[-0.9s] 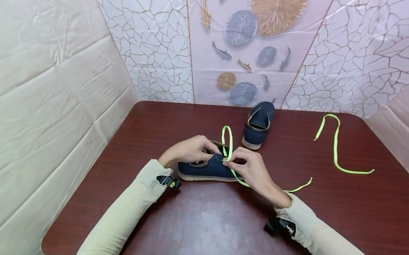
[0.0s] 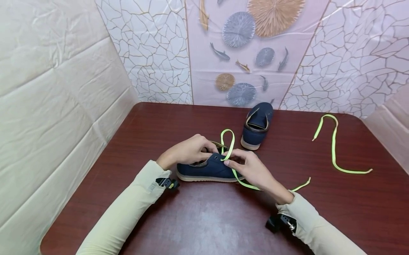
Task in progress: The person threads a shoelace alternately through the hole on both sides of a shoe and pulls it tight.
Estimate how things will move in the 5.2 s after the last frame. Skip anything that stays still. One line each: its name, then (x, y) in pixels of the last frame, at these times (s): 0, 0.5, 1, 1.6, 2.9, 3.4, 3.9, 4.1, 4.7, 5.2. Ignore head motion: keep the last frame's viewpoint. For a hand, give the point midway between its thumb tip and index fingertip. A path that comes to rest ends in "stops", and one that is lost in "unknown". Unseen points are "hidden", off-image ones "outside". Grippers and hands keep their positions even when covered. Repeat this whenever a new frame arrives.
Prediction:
left hand: (221, 157) (210, 150) (201, 135) (190, 116) (217, 139) (213, 141) stops
right hand: (227, 159) (230, 159) (230, 160) (229, 159) (220, 143) (220, 147) stops

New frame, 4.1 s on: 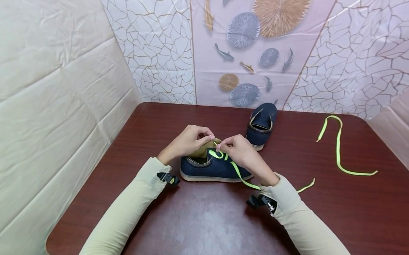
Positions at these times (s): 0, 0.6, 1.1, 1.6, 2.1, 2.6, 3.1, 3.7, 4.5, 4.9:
left hand: (218, 139) (217, 139) (218, 139) (207, 123) (198, 114) (195, 113) (203, 131) (222, 140) (222, 145) (223, 146)
right hand: (223, 149) (222, 147) (221, 147) (219, 149) (222, 142) (227, 142) (232, 150) stops

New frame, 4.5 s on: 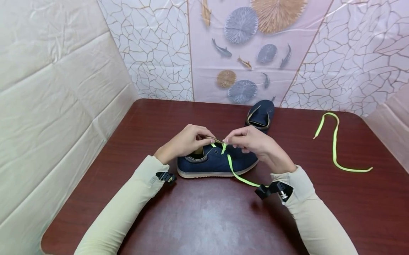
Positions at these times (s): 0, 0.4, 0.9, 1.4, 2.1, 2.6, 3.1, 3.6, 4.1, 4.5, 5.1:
navy blue shoe: (217, 161) (218, 163) (218, 164) (218, 163) (219, 164) (219, 164) (219, 163) (226, 163) stops
neon yellow shoelace: (224, 149) (224, 150) (226, 150) (226, 151) (226, 152) (225, 152) (232, 152) (232, 152) (232, 152) (232, 152) (237, 156)
left hand: (219, 142) (220, 143) (213, 137) (209, 130) (203, 129) (208, 132) (203, 150) (212, 145) stops
right hand: (229, 143) (230, 146) (232, 148) (232, 150) (232, 149) (233, 148) (241, 152) (253, 154) (255, 151) (256, 158) (241, 165)

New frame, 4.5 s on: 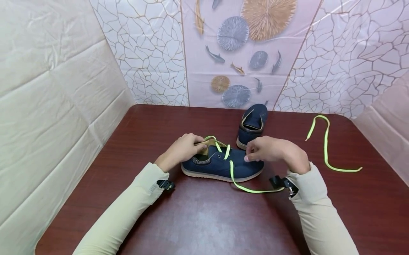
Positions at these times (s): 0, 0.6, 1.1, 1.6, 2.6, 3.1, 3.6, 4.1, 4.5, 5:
left hand: (211, 147) (210, 148) (210, 148) (218, 140) (241, 137) (231, 125) (227, 126) (232, 129) (233, 133) (226, 141)
right hand: (250, 159) (235, 167) (230, 164) (231, 150) (241, 144) (232, 166) (233, 148) (233, 124) (231, 130) (228, 136)

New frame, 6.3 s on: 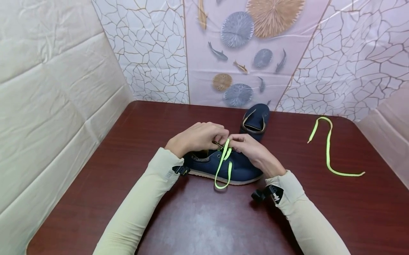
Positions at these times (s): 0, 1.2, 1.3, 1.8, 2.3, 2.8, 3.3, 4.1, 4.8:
neon yellow shoelace: (226, 155) (227, 155) (227, 155) (230, 152) (228, 151) (225, 149) (225, 147) (219, 147) (226, 141)
left hand: (222, 145) (228, 146) (228, 145) (227, 143) (222, 137) (214, 121) (208, 103) (223, 123) (222, 145)
right hand: (230, 145) (227, 140) (227, 139) (228, 138) (227, 138) (227, 141) (228, 141) (221, 134) (228, 123)

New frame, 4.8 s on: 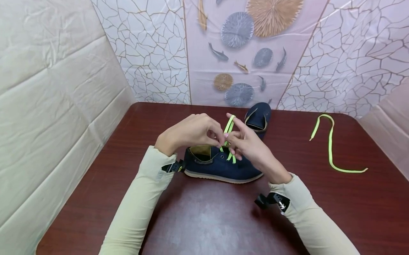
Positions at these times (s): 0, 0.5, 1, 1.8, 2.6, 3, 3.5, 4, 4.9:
neon yellow shoelace: (228, 140) (228, 141) (226, 146) (230, 152) (232, 157) (231, 151) (229, 152) stops
left hand: (225, 145) (225, 149) (222, 158) (222, 159) (228, 164) (228, 157) (223, 147) (221, 139) (220, 131)
right hand: (230, 123) (229, 127) (225, 138) (227, 147) (229, 149) (233, 140) (229, 142) (226, 151) (232, 142)

